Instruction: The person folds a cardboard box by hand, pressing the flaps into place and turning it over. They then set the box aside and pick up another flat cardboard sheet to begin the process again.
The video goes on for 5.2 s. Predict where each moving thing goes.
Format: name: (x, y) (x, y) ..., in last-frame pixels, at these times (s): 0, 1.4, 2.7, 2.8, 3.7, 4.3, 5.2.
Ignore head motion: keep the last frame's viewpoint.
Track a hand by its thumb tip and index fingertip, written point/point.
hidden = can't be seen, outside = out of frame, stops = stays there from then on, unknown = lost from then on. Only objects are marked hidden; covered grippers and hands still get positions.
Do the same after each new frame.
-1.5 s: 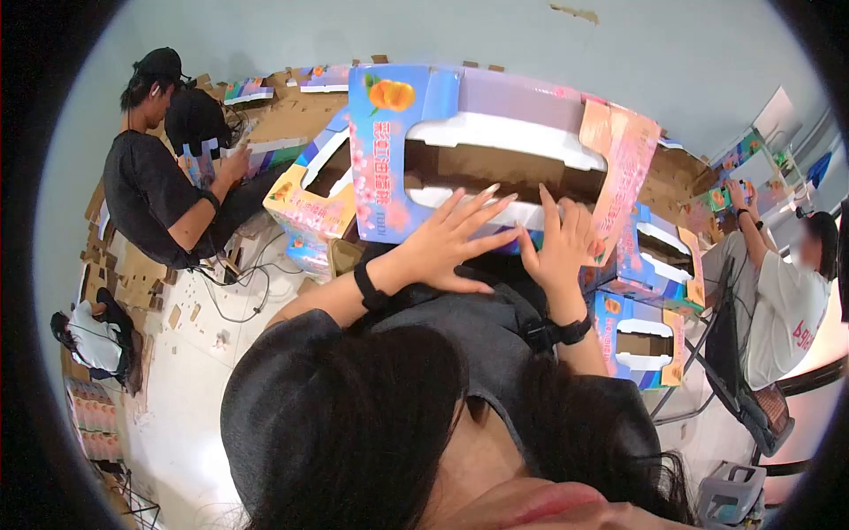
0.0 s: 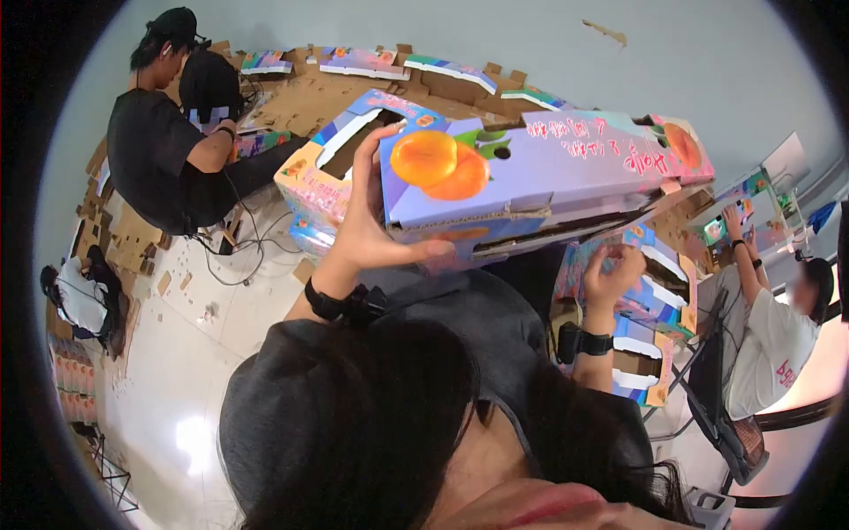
blue and peach printed cardboard fruit box: (537, 179) (618, 185) (543, 162) (546, 164) (547, 163) (566, 172) (625, 207)
left hand: (448, 249)/(393, 125) (444, 245)/(443, 179) (439, 243)/(434, 188) (437, 241)/(432, 186) (444, 221)/(436, 181) (441, 236)/(440, 184) (427, 222)/(450, 186)
right hand: (602, 249)/(612, 242) (631, 239)/(674, 227) (565, 254)/(579, 225) (563, 259)/(579, 228) (535, 262)/(543, 225) (523, 251)/(555, 239) (574, 256)/(594, 270)

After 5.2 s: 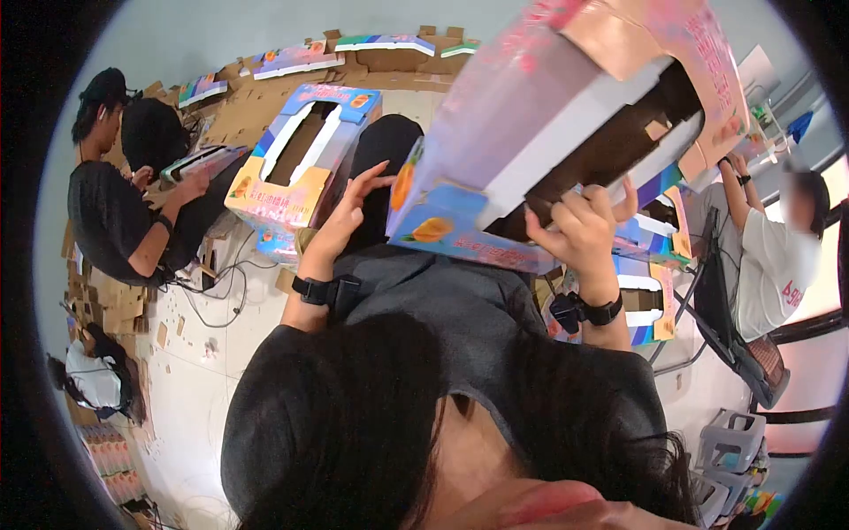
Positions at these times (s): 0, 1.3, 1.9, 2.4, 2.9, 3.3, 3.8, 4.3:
blue and peach printed cardboard fruit box: (577, 146) (633, 305) (632, 298) (628, 291) (643, 296) stops
blue and yellow printed cardboard fruit box: (302, 154) (302, 154) (302, 154) (302, 154) (302, 154) (304, 136) (415, 49) (484, 110)
left hand: (363, 212)/(385, 165) (377, 198)/(398, 178) (384, 204)/(398, 181) (322, 183)/(322, 158) (330, 203)/(294, 163) (324, 182)/(290, 168) (374, 172)/(335, 143) (406, 206)/(399, 175)
right hand: (534, 210)/(560, 221) (633, 312)/(638, 322) (630, 300)/(635, 313) (632, 274)/(639, 286) (528, 225)/(541, 229) (530, 234)/(540, 238) (550, 208)/(559, 215) (526, 175)/(542, 146)

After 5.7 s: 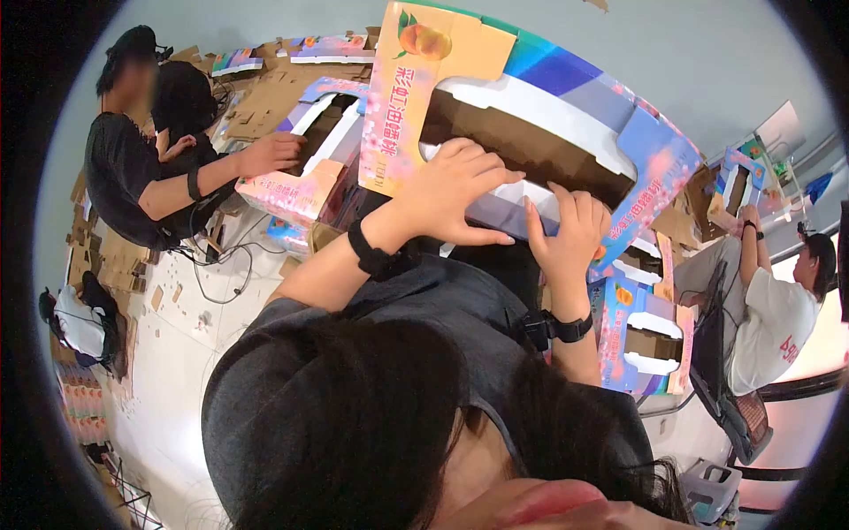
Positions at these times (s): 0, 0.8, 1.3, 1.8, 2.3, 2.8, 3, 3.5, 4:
blue and yellow printed cardboard fruit box: (524, 139) (503, 183) (512, 169) (520, 158) (515, 147) (507, 158) (512, 159) (506, 143) (499, 141)
left hand: (504, 238)/(521, 173) (451, 243)/(512, 202) (443, 174)/(486, 141) (445, 146)/(503, 138) (258, 187)/(325, 134) (378, 214)/(379, 165) (381, 212)/(383, 167) (379, 181)/(376, 157) (379, 203)/(374, 159)
right hand: (531, 204)/(554, 185) (518, 247)/(543, 230) (519, 238)/(540, 226) (519, 228)/(542, 216) (537, 199)/(557, 187) (538, 206)/(556, 196) (542, 210)/(554, 199) (477, 228)/(473, 174) (476, 215)/(441, 181)

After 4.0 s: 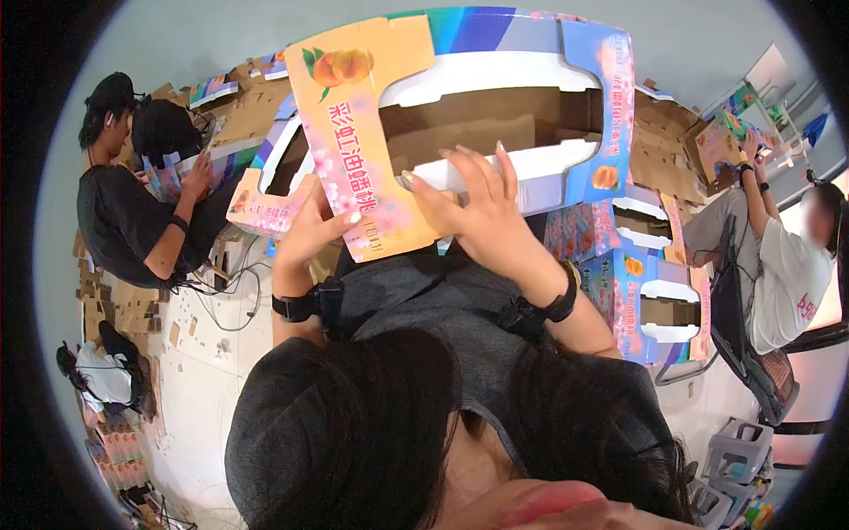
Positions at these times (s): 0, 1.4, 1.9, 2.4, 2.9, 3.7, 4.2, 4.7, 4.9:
blue and yellow printed cardboard fruit box: (471, 126) (643, 207) (643, 209) (643, 161) (636, 57) (625, 94) (638, 105) (676, 174) (642, 212)
left hand: (357, 212)/(348, 167) (269, 174)/(306, 167) (269, 177)/(305, 168) (272, 173)/(307, 165) (472, 149)/(422, 60) (500, 148)/(453, 75) (458, 131)/(416, 63) (324, 172)/(287, 139) (325, 190)/(298, 162)
right hand: (458, 208)/(413, 180) (640, 228)/(639, 215) (617, 209)/(626, 206) (604, 198)/(626, 176) (589, 148)/(588, 135) (780, 198)/(718, 95) (630, 211)/(665, 128) (637, 189)/(670, 161) (617, 217)/(641, 193)

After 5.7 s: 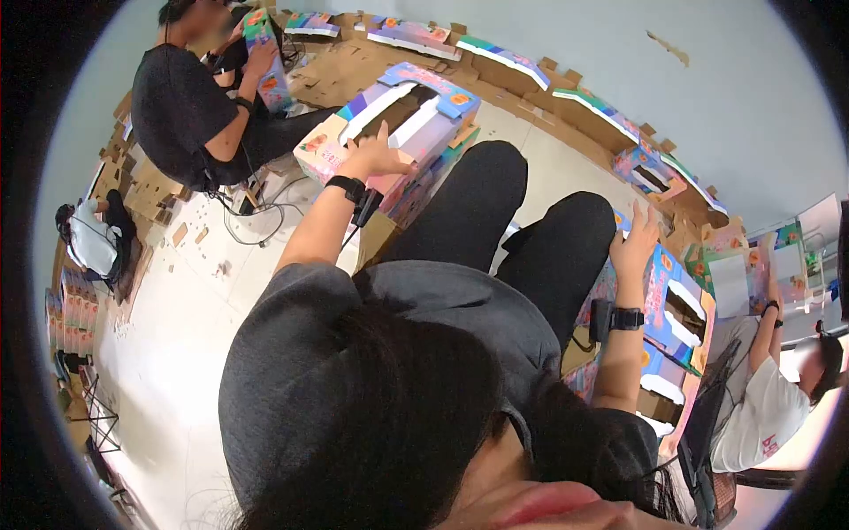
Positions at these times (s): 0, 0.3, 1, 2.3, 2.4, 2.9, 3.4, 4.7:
blue and pink printed cardboard fruit box: (389, 126) (389, 116) (580, 124) (606, 211) (602, 207) (604, 214) (604, 216) (577, 215)
left hand: (411, 174)/(382, 124) (414, 166)/(393, 121) (507, 246)/(532, 136) (553, 299)/(591, 256) (562, 318)/(602, 257) (541, 156)/(580, 181) (540, 160)/(585, 155) outside
right hand: (625, 234)/(636, 202) (617, 257)/(629, 232) (609, 302)/(630, 277) (584, 260)/(610, 243) (587, 260)/(613, 243) (571, 274)/(594, 260) (571, 278)/(593, 264) (569, 268)/(592, 256)

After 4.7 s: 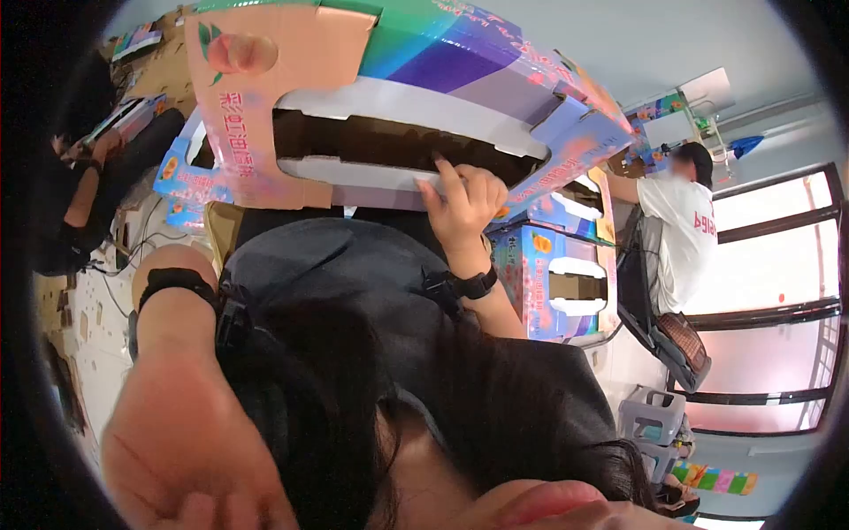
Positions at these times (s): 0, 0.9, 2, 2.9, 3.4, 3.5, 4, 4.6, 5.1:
blue and pink printed cardboard fruit box: (405, 119) (397, 133) (400, 142) (402, 137) (405, 138) (405, 129) (400, 125) stops

